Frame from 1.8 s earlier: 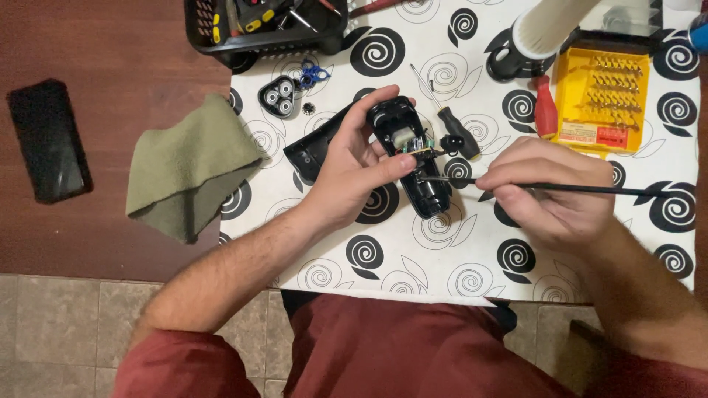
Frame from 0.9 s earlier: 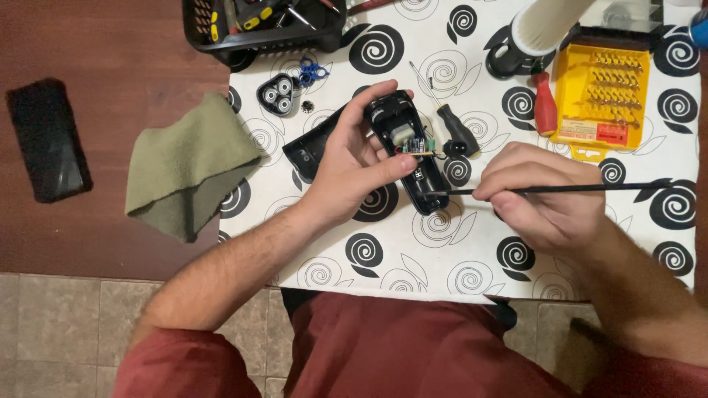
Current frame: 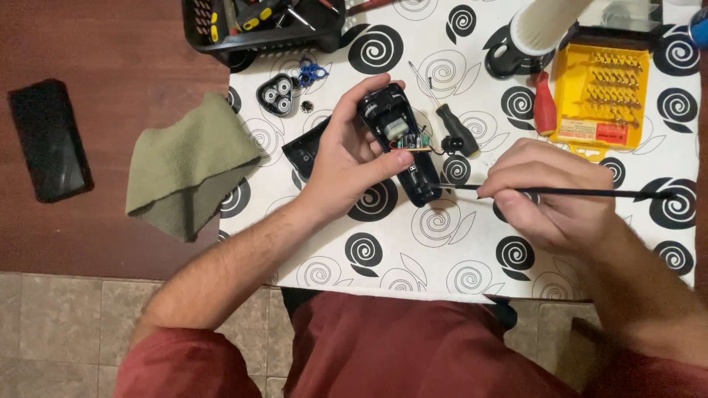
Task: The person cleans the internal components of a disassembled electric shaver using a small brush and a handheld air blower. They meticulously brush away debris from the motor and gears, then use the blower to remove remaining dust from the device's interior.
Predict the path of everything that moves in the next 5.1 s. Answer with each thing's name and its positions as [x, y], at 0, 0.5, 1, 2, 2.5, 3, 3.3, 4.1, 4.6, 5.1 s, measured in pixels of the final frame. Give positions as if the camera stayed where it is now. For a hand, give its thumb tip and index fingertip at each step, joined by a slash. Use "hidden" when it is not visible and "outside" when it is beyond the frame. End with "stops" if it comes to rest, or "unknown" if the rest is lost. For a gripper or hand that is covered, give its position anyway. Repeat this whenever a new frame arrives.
open black electric shaver body: [400, 142] [401, 143] [400, 144] [410, 138] [416, 143] [415, 140] [414, 139] [408, 134] [412, 156] [425, 171]
thin black paintbrush: [553, 191] [541, 191] [554, 189] [464, 203] [462, 190] [464, 186] [465, 189] [465, 192] [497, 175] [481, 183]
left hand: [408, 156]/[386, 80] [410, 156]/[388, 82] [408, 158]/[387, 83] [404, 155]/[386, 79] [413, 163]/[385, 98] [410, 167]/[380, 102] [408, 167]/[378, 102] [395, 157]/[363, 90] [398, 170]/[397, 95] [413, 182]/[409, 116]
right hand: [497, 185]/[482, 187] [490, 185]/[478, 180] [504, 186]/[485, 187] [460, 190]/[444, 172] [437, 188]/[449, 169] [437, 180]/[453, 161] [438, 183]/[449, 161] [446, 185]/[448, 154] [466, 175]/[457, 140] [452, 213]/[441, 168]

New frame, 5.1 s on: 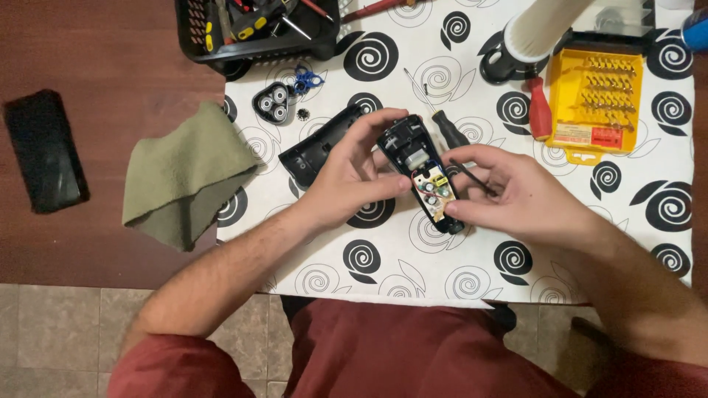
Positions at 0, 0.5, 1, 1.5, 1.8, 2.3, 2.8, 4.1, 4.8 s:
open black electric shaver body: [421, 171] [421, 164] [420, 162] [423, 159] [418, 156] [420, 152] [416, 142] [409, 129] [404, 131]
thin black paintbrush: [478, 182] [471, 162] [485, 169] [490, 172] [483, 163] [486, 154] [492, 142] [491, 182] [496, 184]
left hand: [409, 182]/[405, 117] [411, 177]/[394, 96] [412, 179]/[399, 96] [414, 181]/[398, 96] [412, 176]/[390, 99] [416, 176]/[387, 98] [408, 172]/[377, 97] [397, 141]/[383, 129] [400, 164]/[340, 68]
right hand: [449, 213]/[437, 168] [445, 202]/[436, 166] [454, 195]/[445, 165] [453, 187]/[448, 161] [449, 194]/[443, 157] [452, 183]/[453, 156] [467, 174]/[450, 143] [442, 181]/[454, 157] [449, 183]/[461, 142]

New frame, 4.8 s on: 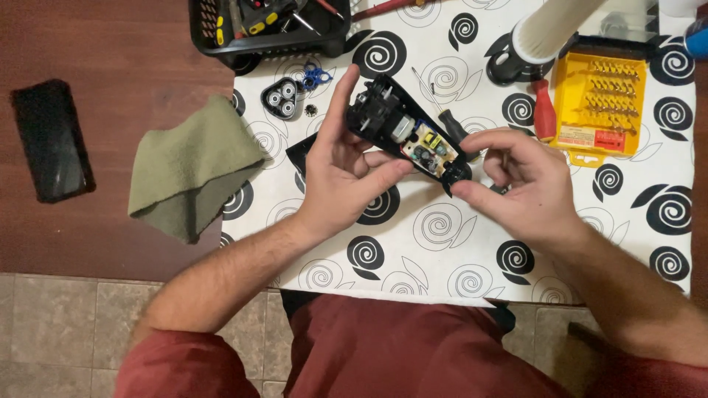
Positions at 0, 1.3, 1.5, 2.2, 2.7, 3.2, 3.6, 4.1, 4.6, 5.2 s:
open black electric shaver body: [410, 133] [423, 165] [424, 163] [407, 165] [405, 155] [409, 152] [416, 160] [414, 157] [419, 159] [414, 151]
thin black paintbrush: [500, 188] [589, 154] [584, 167] [580, 172] [572, 168] [573, 169] [556, 179] [541, 187] [505, 199] [526, 188]
left hand: [406, 165]/[349, 69] [413, 179]/[404, 101] [411, 173]/[403, 99] [412, 171]/[404, 102] [403, 186]/[396, 99] [405, 191]/[394, 94] [413, 193]/[406, 103] [414, 195]/[407, 104] [404, 199]/[413, 106] [394, 184]/[411, 103]
right hand: [453, 186]/[466, 145] [597, 151]/[553, 144] [580, 163]/[549, 147] [563, 168]/[536, 151] [563, 168]/[536, 150] [559, 167]/[532, 152] [533, 165]/[514, 162] [507, 173]/[495, 175] [475, 193]/[465, 186] [497, 171]/[483, 180]

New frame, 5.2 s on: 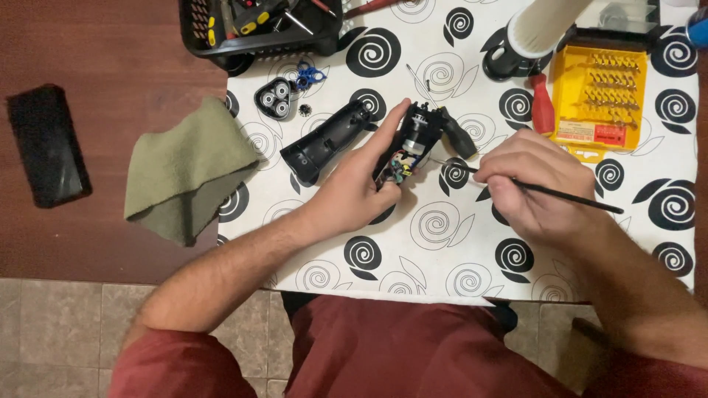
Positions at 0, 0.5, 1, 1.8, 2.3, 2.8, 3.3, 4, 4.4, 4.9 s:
thin black paintbrush: [522, 185] [567, 178] [553, 177] [548, 179] [508, 189] [507, 184] [510, 178] [541, 180] [530, 180] [518, 193]
right hand: [493, 168]/[479, 177] [541, 166]/[525, 161] [522, 158]/[506, 161] [518, 172]/[502, 162] [492, 176]/[475, 165] [488, 174]/[474, 160] [494, 163]/[478, 154] [515, 167]/[494, 160] [506, 168]/[489, 164] [498, 178]/[479, 173]

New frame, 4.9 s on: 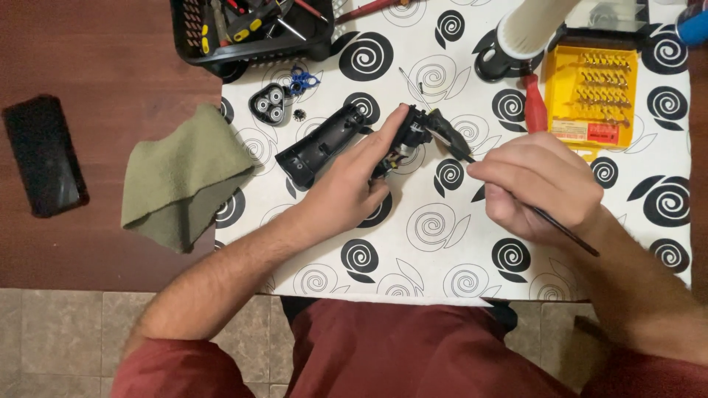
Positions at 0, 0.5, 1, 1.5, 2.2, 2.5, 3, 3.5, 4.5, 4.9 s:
thin black paintbrush: [511, 191] [504, 197] [515, 187] [507, 182] [513, 171] [507, 173] [506, 177] [513, 177] [539, 165] [545, 175]
right hand: [490, 177]/[472, 172] [477, 187]/[465, 172] [492, 177]/[475, 165] [485, 179]/[469, 164] [492, 156]/[471, 151] [487, 160]/[468, 153] [491, 163]/[467, 162] [494, 163]/[469, 162] [513, 150]/[494, 151] [510, 155]/[494, 160]

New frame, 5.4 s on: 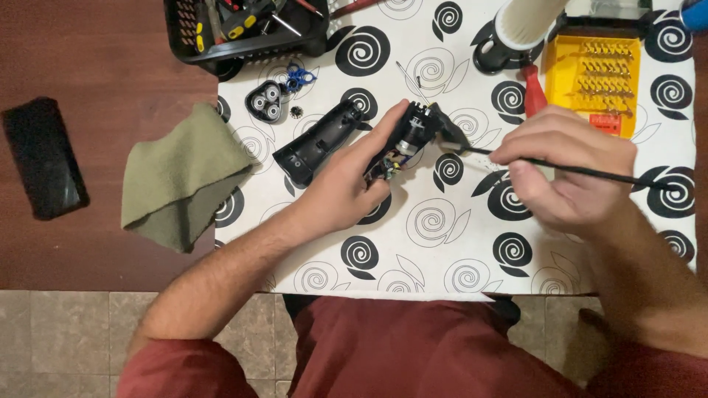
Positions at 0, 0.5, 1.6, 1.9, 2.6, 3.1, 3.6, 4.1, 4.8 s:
open black electric shaver body: [404, 144] [404, 146] [405, 147] [403, 147] [401, 149] [399, 145] [388, 131] [391, 134] [396, 138]
thin black paintbrush: [553, 166] [543, 170] [557, 175] [561, 180] [544, 179] [559, 175] [530, 136] [501, 114] [498, 113]
large white-bristled brush with black handle: [518, 28] [518, 28] [518, 28] [518, 28] [518, 28] [518, 28] [518, 28] [518, 28] [543, 75]
left hand: [377, 183]/[403, 103] [388, 184]/[401, 99] [377, 185]/[402, 110] [376, 182]/[398, 104] [389, 186]/[397, 102] [389, 184]/[392, 99] [382, 170]/[373, 85] [384, 172]/[378, 87] [386, 180]/[386, 92]
right hand: [516, 154]/[495, 157] [510, 155]/[492, 158] [529, 156]/[504, 155] [529, 160]/[503, 165] [512, 155]/[488, 162] [527, 155]/[502, 160] [506, 122]/[493, 125] [517, 125]/[484, 114] [522, 108]/[594, 19]

